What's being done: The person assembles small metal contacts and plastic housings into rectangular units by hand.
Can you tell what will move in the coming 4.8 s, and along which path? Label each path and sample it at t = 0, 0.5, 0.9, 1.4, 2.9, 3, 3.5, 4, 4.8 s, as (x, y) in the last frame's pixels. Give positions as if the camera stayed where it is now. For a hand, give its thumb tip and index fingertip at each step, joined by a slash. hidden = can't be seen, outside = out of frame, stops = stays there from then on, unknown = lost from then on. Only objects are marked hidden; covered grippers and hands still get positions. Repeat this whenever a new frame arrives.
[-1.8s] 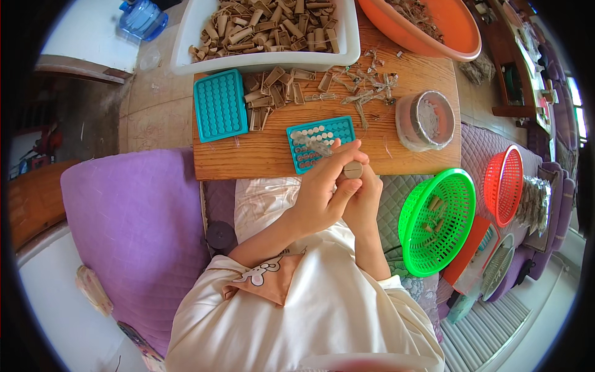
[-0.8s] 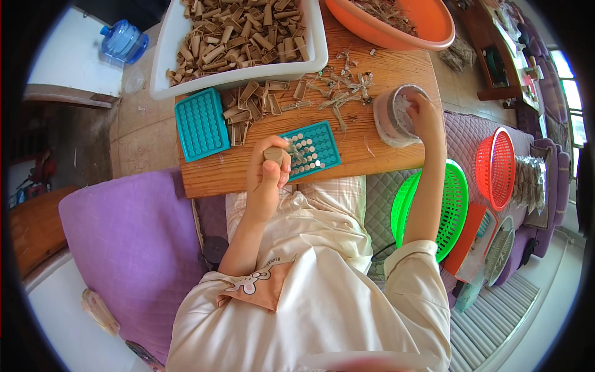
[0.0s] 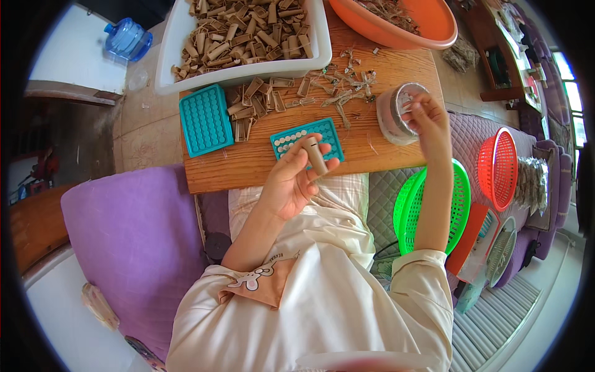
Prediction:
brown cork-shaped plastic housing unit: (315, 156) (326, 167) (321, 169) (325, 172) (310, 157) (321, 167) (337, 165) (352, 172) (430, 198)
small clear plastic tab: (407, 105) (333, 154) (326, 156) (334, 160) hidden hidden hidden hidden hidden
left hand: (298, 149)/(313, 136) (310, 152)/(331, 150) (313, 157)/(329, 153) (316, 157)/(335, 152) (319, 163)/(317, 148) (324, 169)/(316, 155) (351, 202)/(325, 136) (362, 177)/(363, 161) (239, 41)/(239, 37)
right hand: (413, 105)/(409, 102) (338, 152)/(339, 149) (334, 155)/(332, 151) (341, 159)/(342, 156) (350, 140)/(344, 138) (346, 145)/(330, 151) (335, 176)/(322, 160) (339, 174)/(341, 169) (431, 204)/(435, 203)

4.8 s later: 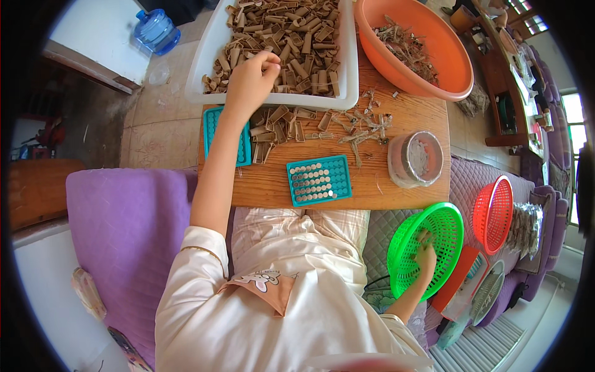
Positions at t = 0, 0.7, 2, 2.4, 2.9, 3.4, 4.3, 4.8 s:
brown plastic housing base half: hidden hidden (316, 184) (311, 178) (308, 191) (317, 198) (327, 198) (322, 196)
small circuit module with bundled LED wire: hidden hidden (419, 113) (374, 162) (318, 199) (321, 208) (326, 202) (322, 193)
left hand: (276, 66)/(276, 61) (285, 71)/(286, 62) (317, 193)/(330, 172) (307, 180)/(321, 160) (314, 209)/(317, 175) (318, 215)/(327, 184) (330, 212)/(337, 184) (316, 191)/(331, 181)
right hand: (425, 244)/(429, 243) (390, 148)/(389, 143) (422, 111)/(423, 107) (373, 167)/(376, 161) (323, 205)/(328, 205) (324, 215)/(330, 212) (334, 220)/(333, 206) (328, 213)/(332, 198)

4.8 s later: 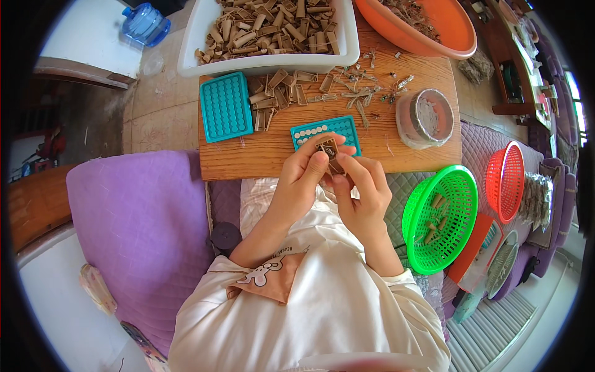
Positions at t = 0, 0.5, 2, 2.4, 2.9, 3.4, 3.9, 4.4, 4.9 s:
brown plastic housing base half: (330, 154) (327, 141) (334, 151) (299, 155) (310, 163) (308, 170) (313, 173) (311, 179) (313, 175)
small circuit module with bundled LED wire: (329, 152) (325, 138) (333, 151) (299, 148) (309, 156) (308, 163) (313, 166) (311, 172) (314, 166)
silver button battery: hidden hidden hidden hidden hidden (339, 153) (325, 165) hidden hidden
left hand: (322, 149)/(338, 138) (325, 139)/(337, 132) (334, 155)/(337, 139) (296, 150)/(299, 133) (309, 161)/(312, 143) (307, 165)/(314, 155) (314, 170)/(317, 154) (311, 172)/(319, 164) (314, 167)/(321, 158)
right hand: (338, 173)/(341, 156) (338, 161)/(336, 141) (334, 159)/(335, 140) (342, 135)/(342, 119) (330, 156)/(330, 146) (343, 139)/(343, 127) (331, 168)/(335, 160) (351, 160)/(351, 150) (341, 149)/(340, 143)

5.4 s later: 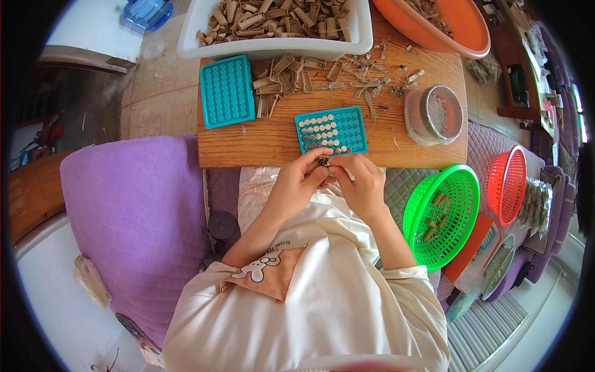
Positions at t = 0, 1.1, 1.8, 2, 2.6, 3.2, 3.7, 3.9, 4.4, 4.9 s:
brown plastic housing base half: (324, 166) (299, 165) (306, 150) (322, 138) (313, 135) (324, 134) (329, 130) (334, 124) (332, 115) (321, 135)
brown plastic housing cover half: (334, 71) (334, 73) (365, 76) (366, 96) (337, 98) stops
small circuit module with bundled LED wire: (324, 162) (299, 156) (304, 141) (321, 127) (310, 125) (323, 131) (328, 127) (333, 121) (332, 113) (318, 123)
silver button battery: (328, 163) hidden hidden hidden hidden hidden hidden hidden hidden (408, 130)
left hand: (327, 168)/(330, 155) (301, 158)/(309, 148) (308, 143)/(311, 131) (320, 127)/(325, 119) (308, 126)/(313, 116) (324, 135)/(329, 121) (332, 131)/(335, 117) (337, 125)/(337, 111) (337, 115)/(335, 104) (313, 125)/(321, 109)
right hand: (336, 167)/(338, 163) (348, 76)/(339, 69) (363, 82)/(365, 73) (362, 103)/(368, 90) (344, 124)/(349, 107) (333, 147)/(341, 138) (340, 144)/(349, 133) (345, 138)/(349, 128) (344, 133)/(352, 122) (414, 132)/(415, 124)

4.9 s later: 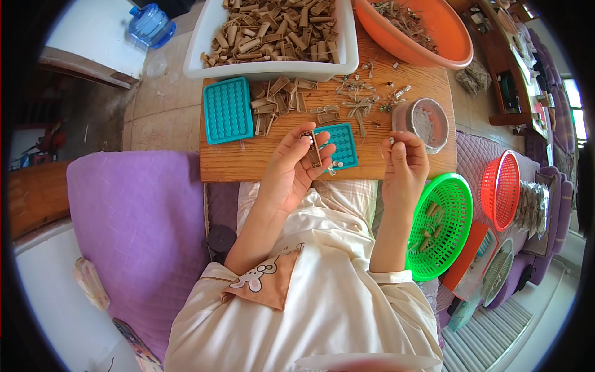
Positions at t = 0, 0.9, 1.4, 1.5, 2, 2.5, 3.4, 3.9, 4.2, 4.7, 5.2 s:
brown plastic housing base half: (311, 149) (318, 179) (328, 184) (322, 178) (289, 164) (297, 160) (325, 160) (329, 185) (311, 173) (296, 156) (317, 162)
brown plastic housing cover half: (327, 116) (327, 116) (327, 116) (327, 116) (324, 117) (334, 108) (333, 161) (331, 180) (314, 169) (299, 155) (320, 161)
small circuit module with bundled LED wire: (309, 139) (318, 177) (328, 184) (322, 176) (309, 162) (296, 150) hidden hidden hidden hidden hidden
silver button battery: (391, 140) (322, 178) hidden hidden hidden (299, 154) hidden hidden hidden hidden hidden
left hand: (304, 140)/(311, 125) (325, 189)/(327, 166) (336, 191)/(339, 179) (327, 181)/(334, 176) (283, 151)/(295, 146) (296, 153)/(300, 140) (326, 168)/(326, 145) (334, 190)/(335, 172) (306, 176)/(321, 159) (284, 146)/(301, 138) (302, 152)/(318, 144)
right hand: (397, 142)/(398, 135) (326, 182)/(333, 176) (332, 188)/(325, 157) (325, 179)/(318, 151) (336, 116)/(334, 114) (349, 118)/(343, 110) (333, 178)/(334, 164) (315, 199)/(314, 184) (314, 191)/(318, 178) (417, 116)/(417, 111) (423, 115)/(422, 109)

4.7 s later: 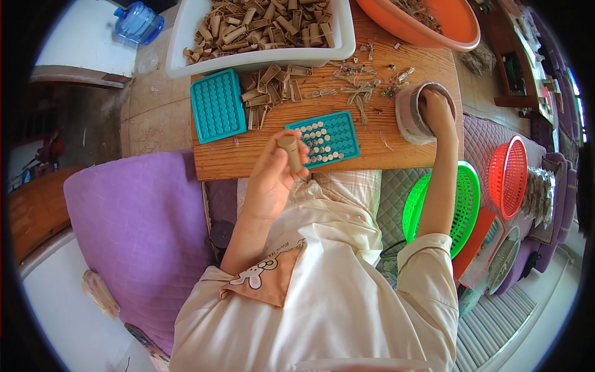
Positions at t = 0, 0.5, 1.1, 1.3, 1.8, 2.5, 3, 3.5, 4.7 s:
brown plastic housing base half: (290, 153) (314, 159) (315, 169) (313, 170) (317, 171) (322, 174) (325, 176) stops
brown plastic housing cover half: (294, 153) (317, 158) (318, 170) (316, 171) (320, 173) (325, 176) (327, 177) stops
small clear plastic tab: hidden hidden (437, 102) (435, 107) (435, 109) (331, 166) (333, 167) (335, 167) hidden
left hand: (277, 145)/(295, 133) (296, 150)/(315, 138) (301, 156)/(320, 147) (299, 158)/(318, 149) (303, 158)/(324, 152) (311, 160)/(329, 155) (320, 163)/(332, 157) (319, 162)/(335, 154) (326, 166)/(337, 161)
right hand: (422, 100)/(422, 95) (428, 99)/(427, 93) (440, 104)/(435, 100) (442, 104)/(437, 102) (442, 111)/(436, 108) (344, 172)/(341, 159) (339, 170)/(338, 163) (343, 166)/(346, 165) (342, 172)/(344, 168)

